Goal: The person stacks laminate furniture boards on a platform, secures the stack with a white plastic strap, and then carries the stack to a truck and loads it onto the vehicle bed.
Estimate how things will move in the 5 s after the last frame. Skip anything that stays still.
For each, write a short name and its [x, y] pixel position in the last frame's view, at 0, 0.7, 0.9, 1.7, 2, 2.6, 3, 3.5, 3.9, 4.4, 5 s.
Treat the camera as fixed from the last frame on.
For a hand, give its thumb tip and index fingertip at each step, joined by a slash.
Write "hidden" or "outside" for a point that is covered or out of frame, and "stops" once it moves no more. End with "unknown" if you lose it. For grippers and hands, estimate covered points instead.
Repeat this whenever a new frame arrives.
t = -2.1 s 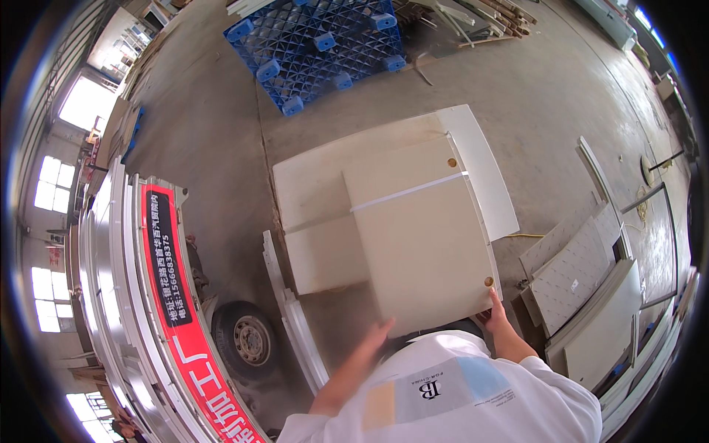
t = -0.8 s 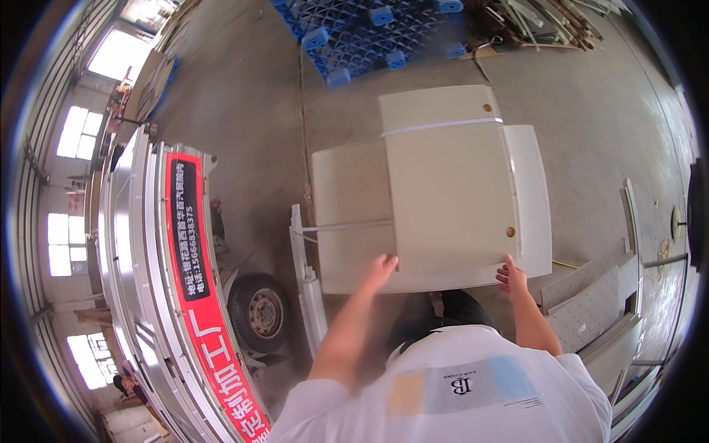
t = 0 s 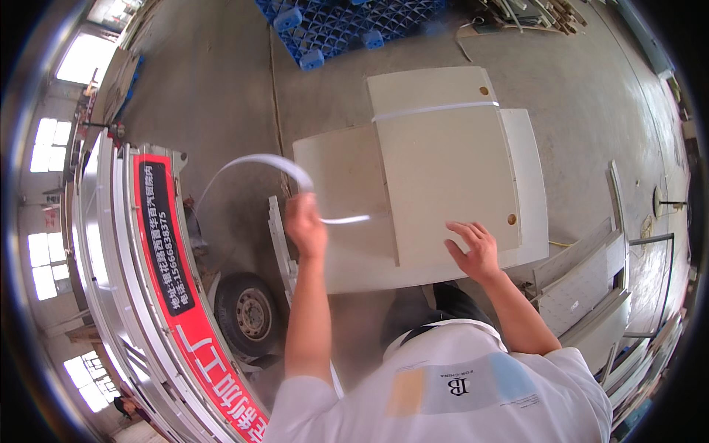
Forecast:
strapped stack of beige boards: [445, 163] [445, 163] [445, 163] [445, 163] [445, 163] [445, 163] [445, 163] [445, 163] [436, 163] [435, 185] [401, 303]
white plastic strap: [282, 164] [467, 214] [468, 186] [451, 197] [453, 206] [453, 206] [453, 206] [453, 206] [447, 206] [434, 227] [399, 349]
left hand: [312, 204]/[308, 189] [334, 214]/[332, 202] [357, 205]/[355, 195] [379, 231]/[372, 217] [391, 257]/[386, 248] [375, 304]/[373, 301] [406, 324]/[408, 323] [413, 314]/[414, 312] [432, 260]/[438, 262] [406, 264]/[409, 256] [389, 385]/[388, 377]
right hand: [450, 241]/[451, 227] [551, 223]/[549, 222] [536, 195]/[536, 193] [517, 207]/[520, 202] [518, 230]/[522, 232] [516, 211]/[511, 214] [469, 190]/[468, 193] [477, 203]/[474, 204] [514, 225]/[505, 228] [497, 264]/[492, 270] [457, 201]/[446, 211]

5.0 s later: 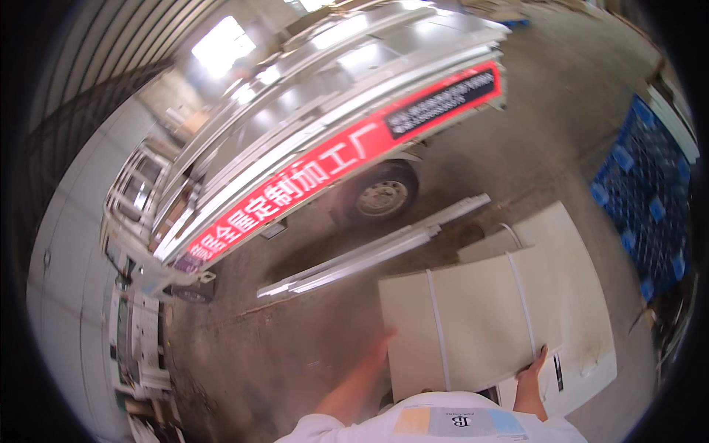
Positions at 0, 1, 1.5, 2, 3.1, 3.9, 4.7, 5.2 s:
strapped stack of beige boards: [471, 323] [281, 254] [243, 196] [213, 169] [212, 164] [215, 167] stops
white plastic strap: [439, 330] [263, 286] [214, 265] [213, 215] [212, 167] [215, 169] [218, 164] [218, 163]
left hand: [397, 329]/[399, 327] [215, 320]/[228, 305] [211, 285]/[222, 271] [203, 240]/[216, 234] [188, 201]/[197, 202] [187, 201]/[196, 203] [215, 225]/[222, 227] [248, 277]/[253, 281]
right hand: [550, 346]/[535, 344] [380, 241]/[377, 226] [288, 164]/[295, 160] [213, 119]/[221, 118] [231, 178]/[231, 152] [232, 179]/[230, 154] [236, 178]/[238, 157] [262, 260]/[266, 262]

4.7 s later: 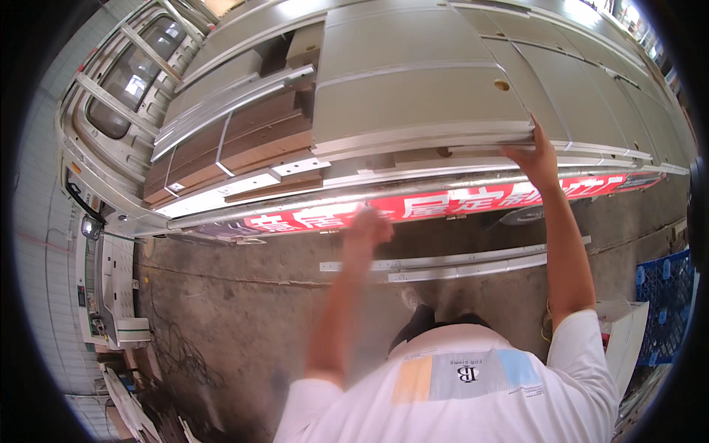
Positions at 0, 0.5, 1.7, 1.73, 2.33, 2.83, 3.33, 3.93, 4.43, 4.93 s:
left hand: [373, 214]/[381, 217] [438, 328]/[438, 329] outside outside outside outside outside outside outside outside
right hand: [507, 153]/[530, 115] [500, 319]/[499, 319] outside outside outside outside outside outside outside outside

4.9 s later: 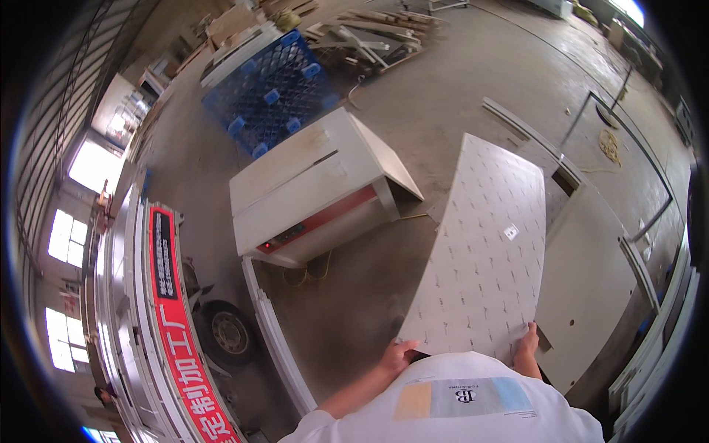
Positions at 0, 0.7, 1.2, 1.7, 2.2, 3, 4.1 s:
beige board with printed film side: [487, 249] [313, 206] stops
beige board with hinge holes: [576, 271] [576, 271] [576, 271] [576, 271] [564, 266] [545, 315] [316, 232]
left hand: [416, 343]/[424, 335] [304, 292]/[312, 287] [359, 285]/[360, 287] [428, 338]/[425, 339] [438, 352]/[434, 352] [486, 308]/[469, 309] [295, 298]/[301, 304]
right hand: [531, 322]/[523, 327] [375, 222]/[380, 230] [446, 304]/[448, 308] [531, 349]/[523, 355] [560, 330]/[551, 336] [522, 392]/[508, 389] [385, 257]/[392, 270]

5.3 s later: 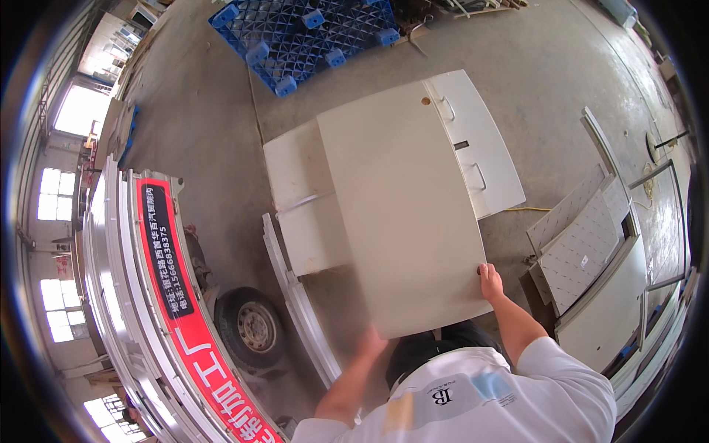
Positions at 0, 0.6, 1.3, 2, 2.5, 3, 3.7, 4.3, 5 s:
beige board with printed film side: [404, 210] [424, 210] [444, 206] hidden hidden hidden hidden hidden hidden
beige board with hinge holes: [404, 205] [426, 209] [451, 204] [417, 204] [417, 204] [417, 204] [417, 204] [417, 204] [421, 211]
white plastic strap: [305, 202] [305, 202] [320, 199] [371, 165] [399, 132] [393, 140] [403, 148] [405, 135] [413, 160]
left hand: [388, 334]/[374, 325] [412, 345]/[395, 330] [281, 207]/[287, 220] [330, 175]/[340, 165] [291, 165]/[292, 154] [303, 166]/[304, 156] [313, 173]/[313, 165] [318, 177]/[311, 162] [406, 327]/[397, 334]
right hand: [484, 265]/[482, 271] [504, 268]/[503, 275] [522, 272]/[517, 275] [413, 165]/[410, 163] [509, 134]/[507, 134] [467, 146]/[468, 145] [488, 140]/[488, 139] [477, 156]/[480, 151] [503, 289]/[502, 292]

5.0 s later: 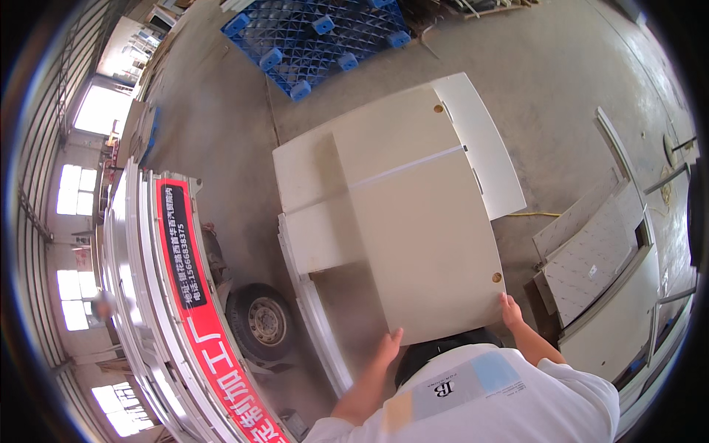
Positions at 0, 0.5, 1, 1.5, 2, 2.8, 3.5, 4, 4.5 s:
beige board with hinge holes: [421, 216] [432, 209] [424, 209] [427, 213] [408, 184] [394, 146] stops
white plastic strap: [405, 166] [410, 159] [403, 160] [405, 161] [385, 127] [375, 97] stops
white plastic strap: hidden hidden hidden hidden hidden [324, 206] [264, 159] [388, 183] [391, 158]
left hand: [402, 329]/[395, 336] [406, 323]/[400, 325] [407, 321]/[399, 320] [405, 327]/[401, 334] [383, 301]/[376, 303] [310, 232]/[304, 235] [300, 190]/[306, 174] [285, 191]/[282, 182] [291, 173]/[289, 167]
right hand: [502, 296]/[503, 299] [510, 304]/[508, 307] [512, 286]/[507, 293] [513, 293]/[506, 299] [494, 271]/[490, 277] [482, 262]/[483, 273] [348, 204]/[339, 190] [499, 173]/[499, 174] [493, 144]/[494, 138]

